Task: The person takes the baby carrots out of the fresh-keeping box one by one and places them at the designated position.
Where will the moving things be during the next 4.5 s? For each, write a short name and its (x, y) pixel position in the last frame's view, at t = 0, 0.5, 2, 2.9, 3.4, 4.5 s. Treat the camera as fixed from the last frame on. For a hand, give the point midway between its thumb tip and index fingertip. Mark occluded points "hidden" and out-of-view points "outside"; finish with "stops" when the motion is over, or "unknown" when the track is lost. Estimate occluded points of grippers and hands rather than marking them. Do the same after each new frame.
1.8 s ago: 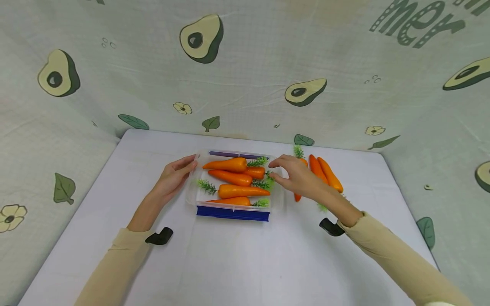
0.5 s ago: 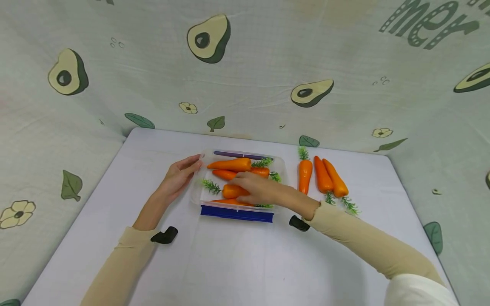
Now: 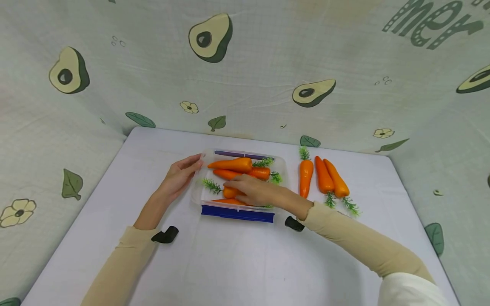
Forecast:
orange toy carrot: (237, 194) (239, 194) (254, 181) (283, 173) (301, 174) (333, 186)
right hand: (226, 193) (225, 193) (240, 175) (277, 156) (299, 155) (341, 168)

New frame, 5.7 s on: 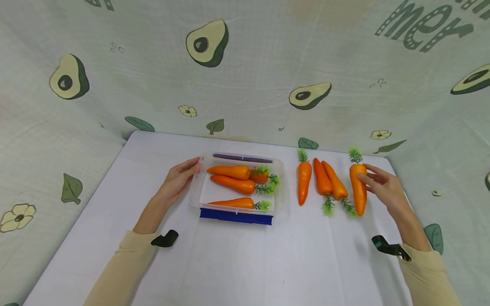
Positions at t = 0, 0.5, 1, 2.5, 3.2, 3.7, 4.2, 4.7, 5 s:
right hand: (367, 170) (364, 175) (357, 177) (358, 174) (343, 166) (315, 163) (280, 170) (252, 184) (243, 194)

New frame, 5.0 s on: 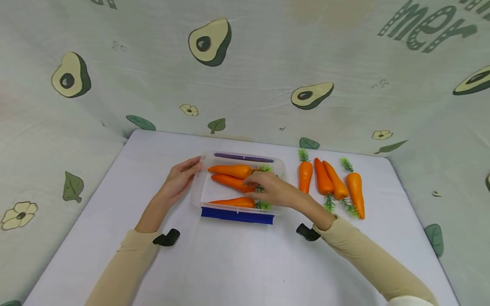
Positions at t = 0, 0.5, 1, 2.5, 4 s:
orange toy carrot: (236, 202) (236, 202) (238, 202) (277, 173) (308, 205)
right hand: (245, 193) (241, 203) (243, 206) (290, 184) (317, 217)

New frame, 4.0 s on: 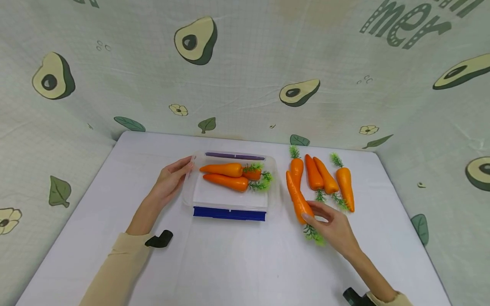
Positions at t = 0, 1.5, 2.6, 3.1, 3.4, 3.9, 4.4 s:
orange toy carrot: (299, 201) (292, 212) stops
right hand: (307, 212) (301, 224) (291, 189) (273, 177) (261, 174) (244, 170) (235, 169)

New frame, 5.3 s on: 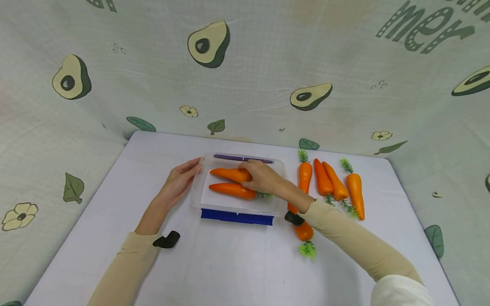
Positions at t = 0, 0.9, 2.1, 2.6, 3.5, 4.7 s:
orange toy carrot: (232, 174) (247, 173) (274, 171) (292, 174) (323, 191) (331, 219)
right hand: (238, 179) (256, 177) (285, 180) (302, 186) (332, 206) (338, 230)

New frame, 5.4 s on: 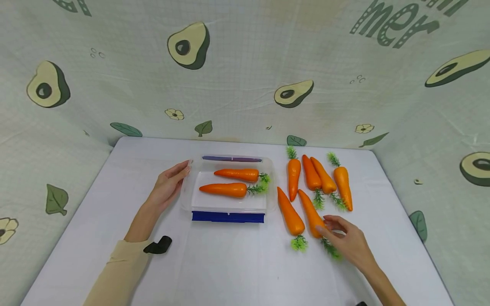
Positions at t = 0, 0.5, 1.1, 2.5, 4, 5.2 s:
orange toy carrot: (226, 190) (226, 190) (226, 190) (226, 190) (225, 187) (244, 159)
right hand: (323, 225) (320, 211) (303, 191) (243, 183) (230, 190) (252, 168)

